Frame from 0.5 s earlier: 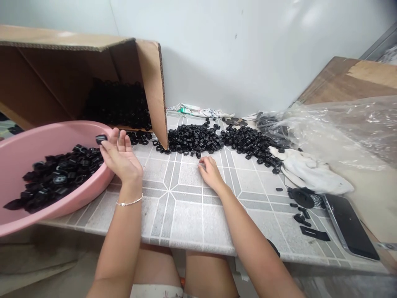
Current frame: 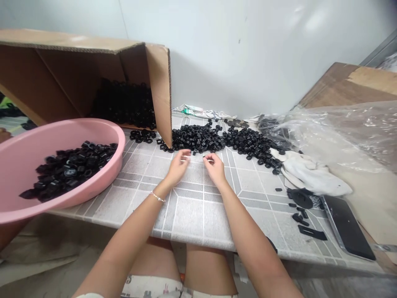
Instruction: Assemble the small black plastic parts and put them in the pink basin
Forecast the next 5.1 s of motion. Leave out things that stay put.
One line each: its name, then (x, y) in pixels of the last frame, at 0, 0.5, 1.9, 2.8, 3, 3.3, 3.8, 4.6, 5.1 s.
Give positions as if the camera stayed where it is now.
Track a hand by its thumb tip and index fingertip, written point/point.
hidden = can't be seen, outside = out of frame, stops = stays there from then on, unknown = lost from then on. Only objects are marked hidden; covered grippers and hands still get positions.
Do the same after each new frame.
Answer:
left hand: (190, 158)/(189, 151) (199, 174)/(201, 168) (199, 168)/(195, 160) (200, 169)/(195, 162) (200, 169)/(195, 162) (197, 168)/(195, 166) (199, 165)/(198, 160) (198, 165)/(196, 160) (201, 167)/(198, 161)
right hand: (204, 158)/(205, 159) (234, 156)/(234, 155) (199, 163)/(200, 159) (198, 163)/(200, 163) (197, 164)/(199, 165) (197, 167)/(197, 166) (200, 159)/(201, 167) (197, 163)/(199, 161) (206, 154)/(199, 167)

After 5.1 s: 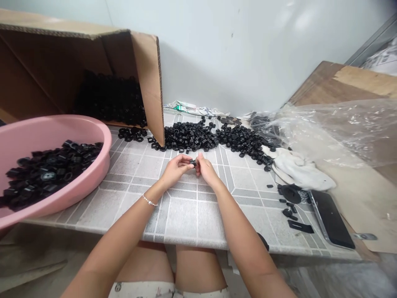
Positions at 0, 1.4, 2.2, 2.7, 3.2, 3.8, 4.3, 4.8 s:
black plastic ring: (194, 163) (191, 164) (190, 161) (179, 147) (66, 147) hidden hidden hidden
small black plastic insert: (195, 163) (192, 164) (191, 161) (180, 147) (66, 147) hidden hidden hidden
left hand: (195, 167)/(192, 161) (194, 164)/(191, 163) (192, 163)/(191, 158) (176, 151)/(174, 143) (130, 135)/(132, 131) (199, 175)/(200, 167) (201, 178)/(201, 170) (198, 172)/(192, 164)
right hand: (199, 153)/(193, 167) (193, 160)/(192, 167) (193, 161)/(191, 165) (198, 154)/(189, 161) (188, 160)/(186, 154) (196, 166)/(198, 168) (262, 166)/(261, 169) (201, 167)/(203, 163)

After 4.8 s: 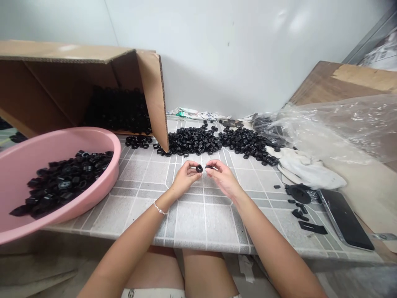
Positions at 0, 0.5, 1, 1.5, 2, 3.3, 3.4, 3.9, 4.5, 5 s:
black plastic ring: (199, 168) (201, 170) (202, 173) (200, 170) (199, 170) (164, 148) (98, 146) hidden hidden hidden
small black plastic insert: (209, 167) (203, 169) (203, 173) (201, 170) (201, 170) (165, 147) (99, 146) hidden hidden hidden
black plastic ring: (188, 164) (188, 164) (188, 164) (188, 164) (188, 164) (188, 164) (188, 164) (189, 163) (191, 173) (197, 170)
small black plastic insert: hidden hidden hidden hidden hidden hidden hidden hidden (248, 152) (210, 172)
left hand: (203, 174)/(198, 167) (204, 177)/(200, 169) (203, 178)/(202, 173) (202, 175)/(198, 169) (202, 175)/(199, 169) (165, 154)/(157, 146) (103, 154)/(99, 147) (193, 171)/(196, 166) (191, 175)/(196, 171) (199, 172)/(200, 169)
right hand: (206, 170)/(208, 166) (203, 172)/(203, 167) (203, 174)/(203, 172) (212, 166)/(206, 172) (215, 164)/(205, 169) (214, 166)/(205, 170) (212, 166)/(202, 170) (233, 156)/(226, 161) (243, 156)/(246, 149) (210, 168)/(207, 171)

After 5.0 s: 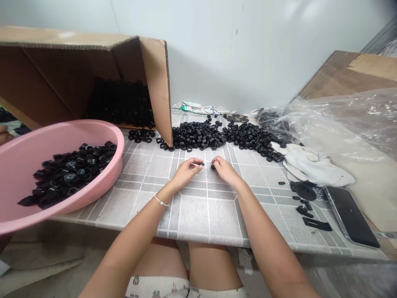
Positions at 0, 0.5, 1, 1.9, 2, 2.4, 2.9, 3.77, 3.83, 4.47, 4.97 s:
black plastic ring: (202, 164) (207, 174) (206, 165) (204, 161) (201, 159) (201, 159) (199, 158) (202, 164) stops
small black plastic insert: (213, 166) (209, 166) (206, 163) (204, 161) (202, 159) (202, 159) (200, 158) (203, 163) stops
left hand: (203, 167)/(204, 163) (210, 180)/(212, 175) (206, 165)/(204, 163) (203, 161)/(201, 161) (201, 160)/(199, 160) (201, 160)/(198, 160) (200, 159)/(196, 158) (203, 161)/(198, 163) (203, 162)/(200, 165) (209, 167)/(204, 169) (205, 160)/(202, 166)
right hand: (214, 163)/(211, 165) (211, 168)/(209, 166) (208, 163)/(205, 159) (216, 155)/(212, 159) (211, 159)/(207, 156) (210, 160)/(207, 163) (211, 160)/(207, 160) (207, 163)/(206, 160) (205, 164)/(205, 163) (209, 162)/(207, 173) (206, 164)/(207, 168)

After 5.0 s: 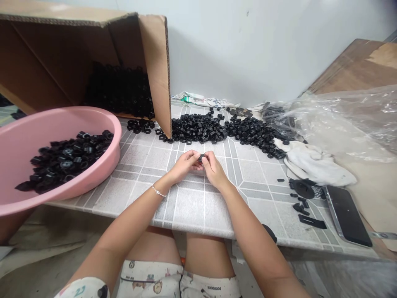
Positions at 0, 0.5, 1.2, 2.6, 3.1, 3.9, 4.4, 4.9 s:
left hand: (202, 153)/(200, 159) (205, 161)/(202, 160) (126, 125)/(136, 119) (201, 160)/(198, 155) (202, 164)/(199, 158) (196, 156)/(193, 152) (199, 156)/(197, 155) (205, 164)/(200, 160)
right hand: (204, 158)/(204, 162) (205, 155)/(205, 165) (206, 157)/(204, 153) (203, 158)/(201, 151) (202, 156)/(205, 165) (208, 153)/(203, 154) (204, 155)/(201, 154) (205, 154)/(201, 164)

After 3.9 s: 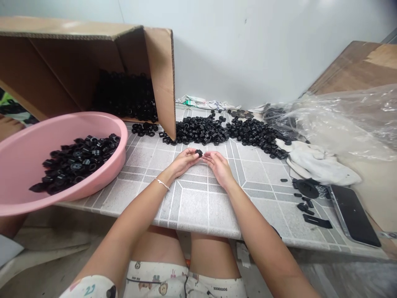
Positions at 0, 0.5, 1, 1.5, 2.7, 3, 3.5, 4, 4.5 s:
small black plastic part: (199, 153) (203, 157) (204, 159) (109, 124) hidden hidden hidden hidden hidden
black plastic ring: hidden hidden hidden hidden (165, 139) (166, 140) (188, 152) (191, 153) (197, 155)
small black plastic insert: hidden hidden hidden hidden hidden (272, 156) (224, 144) (202, 153) (200, 154)
left hand: (199, 156)/(196, 153) (202, 156)/(200, 156) (208, 165)/(203, 161) (113, 124)/(120, 116) (174, 148)/(177, 144) (174, 149)/(177, 144) (191, 158)/(194, 150) (198, 152)/(199, 151) (197, 151)/(200, 154)
right hand: (210, 153)/(205, 155) (207, 155)/(204, 155) (207, 155)/(204, 164) (221, 147)/(209, 157) unknown

